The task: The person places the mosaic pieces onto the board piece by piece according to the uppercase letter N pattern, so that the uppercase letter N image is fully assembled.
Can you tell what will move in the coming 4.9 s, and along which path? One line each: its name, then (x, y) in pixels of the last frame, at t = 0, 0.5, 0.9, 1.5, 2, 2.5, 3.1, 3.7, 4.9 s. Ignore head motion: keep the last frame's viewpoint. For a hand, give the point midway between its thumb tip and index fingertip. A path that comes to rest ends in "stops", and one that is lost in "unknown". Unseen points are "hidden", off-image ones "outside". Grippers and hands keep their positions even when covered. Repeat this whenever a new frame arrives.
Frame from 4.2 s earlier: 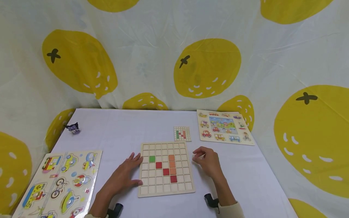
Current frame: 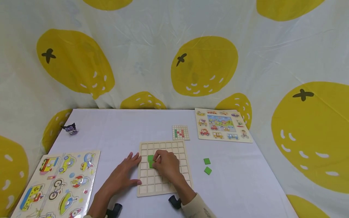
green square mosaic tile: (207, 161) (207, 161) (207, 161) (207, 161) (207, 161) (206, 162) (205, 162) (196, 162) (163, 168)
right hand: (156, 164) (154, 165) (161, 163) (189, 159) (210, 161) (211, 163) (211, 163) (201, 161) (167, 168)

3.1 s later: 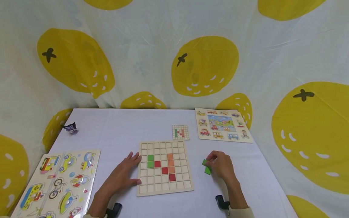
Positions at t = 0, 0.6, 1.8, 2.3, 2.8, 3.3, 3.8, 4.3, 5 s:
green square mosaic tile: (205, 162) (196, 161) (163, 168) (153, 170) stops
right hand: (211, 163) (201, 161) (167, 167) (158, 170) (154, 172) (155, 173) (166, 169) (190, 168) (210, 172)

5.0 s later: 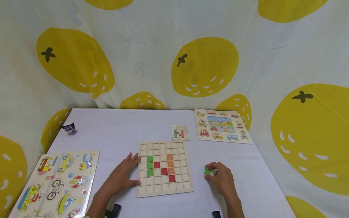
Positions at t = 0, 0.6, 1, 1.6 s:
green square mosaic tile: (207, 171) (206, 173) (199, 174) (175, 177)
right hand: (210, 173) (209, 175) (202, 174) (180, 177)

